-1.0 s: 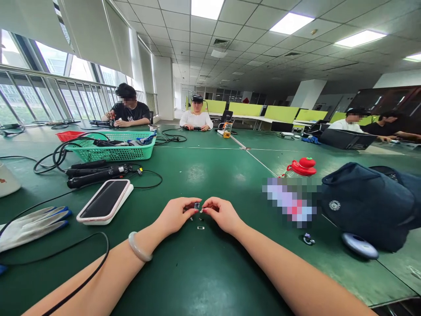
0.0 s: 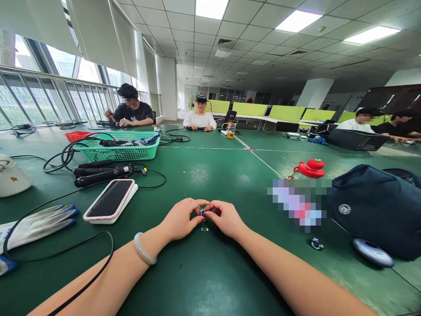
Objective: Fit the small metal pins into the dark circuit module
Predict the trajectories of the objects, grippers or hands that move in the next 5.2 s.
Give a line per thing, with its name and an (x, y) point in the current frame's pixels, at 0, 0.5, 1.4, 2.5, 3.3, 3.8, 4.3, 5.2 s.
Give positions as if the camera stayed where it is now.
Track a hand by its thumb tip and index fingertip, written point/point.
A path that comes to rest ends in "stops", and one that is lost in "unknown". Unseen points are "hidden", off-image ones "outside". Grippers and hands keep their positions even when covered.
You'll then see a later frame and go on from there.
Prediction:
dark circuit module: (203, 212) (201, 214) (190, 207) (192, 207) (196, 209) stops
left hand: (203, 217)/(209, 205) (203, 220)/(211, 206) (193, 208)/(200, 202) (197, 210)/(200, 209) (197, 213)/(202, 210) (197, 212)/(201, 209) (200, 215)/(200, 208) (203, 211)/(199, 207)
right hand: (204, 213)/(204, 214) (204, 215)/(204, 216) (207, 211)/(201, 212) (202, 227)/(198, 221) (205, 220)/(200, 222) (210, 214)/(202, 215) (211, 209)/(203, 209) (207, 209)/(200, 208)

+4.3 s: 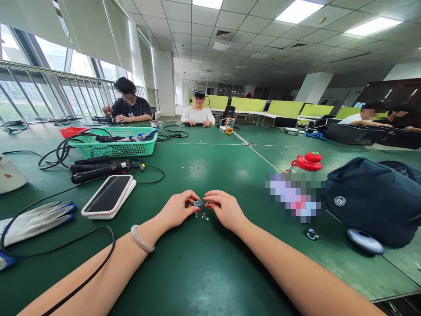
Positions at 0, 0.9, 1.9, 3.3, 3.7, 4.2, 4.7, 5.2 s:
right hand: (209, 203)/(201, 204) (205, 203)/(198, 202) (206, 212)/(205, 216) (202, 211)/(197, 211) (201, 211)/(200, 215) (203, 206)/(201, 208) (207, 204)/(202, 202) (204, 217)/(201, 217)

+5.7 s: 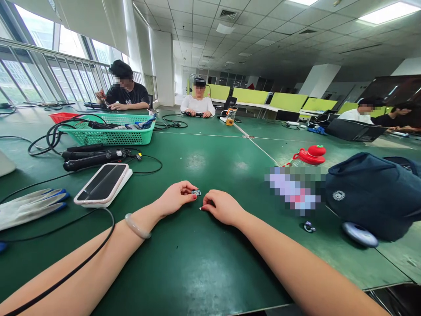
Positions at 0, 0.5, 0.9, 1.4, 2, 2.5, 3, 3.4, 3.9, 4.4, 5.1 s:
left hand: (198, 197)/(197, 192) (199, 202)/(198, 196) (199, 202)/(198, 197) (198, 194)/(201, 190) (171, 184)/(174, 181) (148, 184)/(150, 182) (151, 180)/(152, 178) (155, 179)/(153, 179) (191, 190)/(192, 195) (193, 189)/(193, 195) (195, 198)/(201, 189)
right hand: (203, 207)/(205, 208) (202, 195)/(202, 198) (201, 195)/(199, 197) (199, 198)/(201, 196) (198, 200)/(198, 199) (203, 202)/(201, 204) (203, 202)/(201, 204) (203, 202)/(201, 204) (204, 197)/(203, 198) (201, 203)/(194, 195) (205, 197)/(201, 194)

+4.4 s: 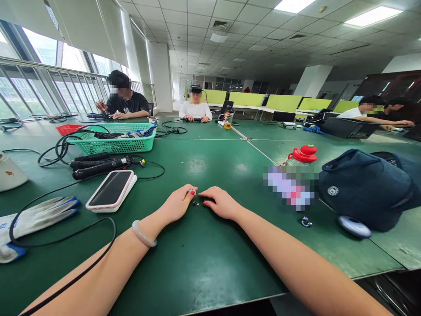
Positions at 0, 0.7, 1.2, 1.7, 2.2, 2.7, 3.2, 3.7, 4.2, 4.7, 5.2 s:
dark circuit module: (192, 190) (197, 196) (199, 197) (201, 199) (195, 196) (195, 196) (199, 201) (194, 196) (198, 202) stops
left hand: (195, 191)/(196, 197) (198, 200)/(202, 191) (200, 200)/(204, 190) (201, 204)/(205, 189) (196, 199)/(201, 194) (196, 199)/(199, 194) (203, 208)/(199, 201) (197, 200)/(192, 194) (202, 210)/(194, 201) (205, 214)/(197, 203) (203, 213)/(196, 201)
right hand: (204, 204)/(197, 197) (206, 198)/(203, 196) (206, 198)/(204, 192) (206, 199)/(203, 188) (209, 206)/(203, 197) (213, 206)/(214, 210) (203, 201)/(201, 204) (207, 205)/(204, 205) (205, 202)/(207, 203) (203, 204)/(203, 207) (204, 200)/(202, 204)

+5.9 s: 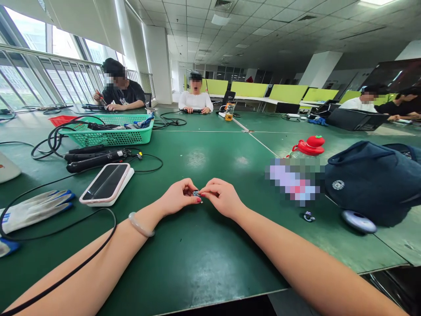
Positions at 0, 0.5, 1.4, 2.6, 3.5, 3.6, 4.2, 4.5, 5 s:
left hand: (202, 201)/(194, 192) (197, 188)/(193, 184) (203, 195)/(200, 190) (201, 192)/(197, 187) (201, 196)/(198, 188) stops
right hand: (204, 192)/(199, 194) (199, 203)/(196, 199) (204, 188)/(202, 190) (202, 201)/(203, 204) (208, 199)/(208, 199) (208, 198)/(209, 200) (210, 188)/(205, 187) (206, 191)/(198, 189) (206, 196)/(205, 198)

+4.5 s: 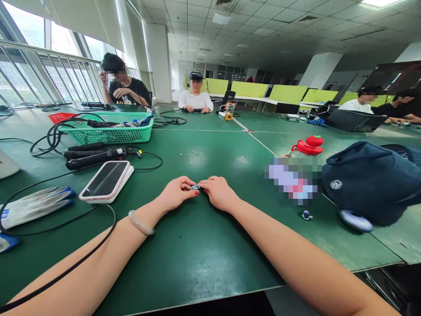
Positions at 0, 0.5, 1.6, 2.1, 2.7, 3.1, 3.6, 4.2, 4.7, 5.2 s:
left hand: (199, 194)/(195, 188) (200, 196)/(196, 189) (200, 197)/(196, 190) (199, 197)/(196, 190) (200, 196)/(196, 190) (199, 196)/(196, 189) (199, 198)/(197, 192) (197, 189)/(199, 186) (194, 185)/(198, 180) (145, 180)/(152, 178)
right hand: (204, 190)/(196, 188) (204, 195)/(203, 197) (205, 193)/(203, 193) (208, 193)/(205, 196) (209, 192)/(208, 195) (205, 186)/(204, 191) (199, 190)/(198, 192) (196, 192)/(198, 190) (195, 192)/(198, 191) (212, 181)/(211, 185)

